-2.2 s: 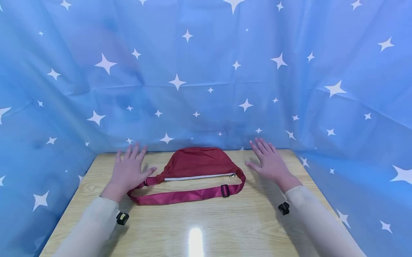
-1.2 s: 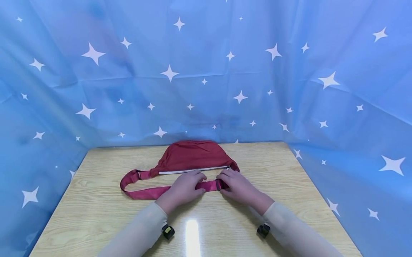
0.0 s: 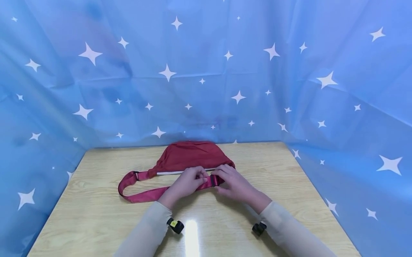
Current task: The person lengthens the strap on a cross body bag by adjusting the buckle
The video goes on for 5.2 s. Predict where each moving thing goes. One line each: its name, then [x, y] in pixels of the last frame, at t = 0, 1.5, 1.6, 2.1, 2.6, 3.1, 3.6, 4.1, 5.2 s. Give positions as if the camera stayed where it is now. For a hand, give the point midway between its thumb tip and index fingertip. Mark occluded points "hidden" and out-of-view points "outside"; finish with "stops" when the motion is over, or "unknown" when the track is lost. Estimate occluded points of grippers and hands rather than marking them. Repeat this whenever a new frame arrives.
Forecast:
left hand: [212, 180] [208, 170] [207, 170] [206, 175] [211, 173] [210, 175] [209, 176] stops
right hand: [218, 182] [211, 175] [211, 173] [210, 175] [212, 173] [210, 173] [212, 171] [213, 167] [213, 163]

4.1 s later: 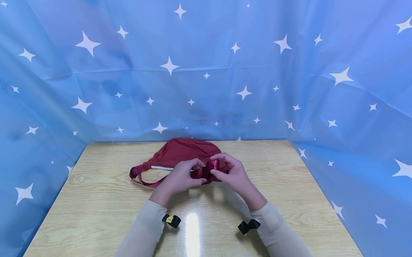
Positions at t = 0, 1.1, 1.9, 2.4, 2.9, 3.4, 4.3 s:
left hand: [211, 175] [209, 175] [205, 173] [201, 173] [197, 172] [194, 170] [193, 167]
right hand: [216, 167] [216, 163] [231, 169] [229, 175] [228, 172] [226, 170] [226, 166]

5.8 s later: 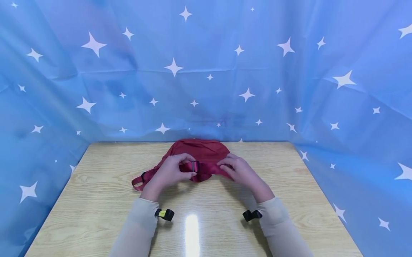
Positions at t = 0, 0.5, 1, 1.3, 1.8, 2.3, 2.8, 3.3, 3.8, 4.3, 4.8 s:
left hand: [200, 169] [207, 166] [199, 166] [202, 169] [205, 170] [201, 173] [199, 172] [202, 173] [210, 178] [209, 180] [206, 181]
right hand: [223, 167] [207, 167] [210, 170] [209, 174] [208, 174] [210, 176] [210, 177] [209, 178] [210, 177] [208, 178] [210, 175]

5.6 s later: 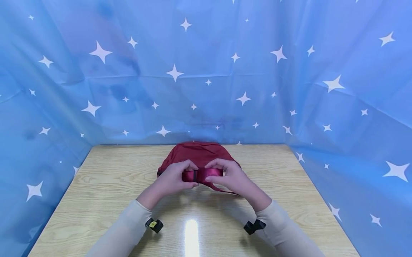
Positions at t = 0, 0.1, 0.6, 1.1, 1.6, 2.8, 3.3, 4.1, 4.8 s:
left hand: [203, 179] [203, 179] [203, 180] [201, 178] [199, 177] [194, 177] [193, 176] [191, 176] [189, 176]
right hand: [210, 174] [208, 177] [202, 179] [215, 165] [232, 178] [233, 182] [219, 182] [223, 178] [222, 176]

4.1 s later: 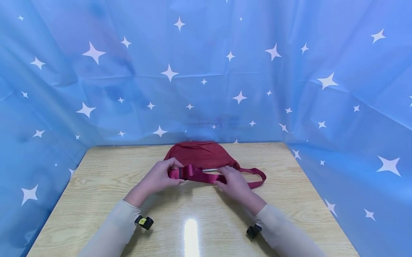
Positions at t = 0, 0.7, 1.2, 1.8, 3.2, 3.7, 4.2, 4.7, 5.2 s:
left hand: [188, 176] [186, 176] [187, 176] [185, 176] [186, 175] [191, 176] [187, 175] [193, 175] [196, 180]
right hand: [221, 177] [219, 175] [213, 181] [212, 174] [200, 177] stops

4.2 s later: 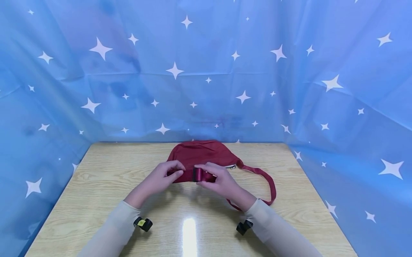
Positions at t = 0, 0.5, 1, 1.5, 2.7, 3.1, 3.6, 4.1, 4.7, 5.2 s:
left hand: [190, 173] [195, 173] [198, 178] [199, 178] [195, 177] [195, 177] [194, 176] [189, 174] stops
right hand: [201, 176] [200, 178] [201, 177] [197, 177] [203, 170] [215, 170] [220, 189] [225, 181] [231, 182] [207, 183]

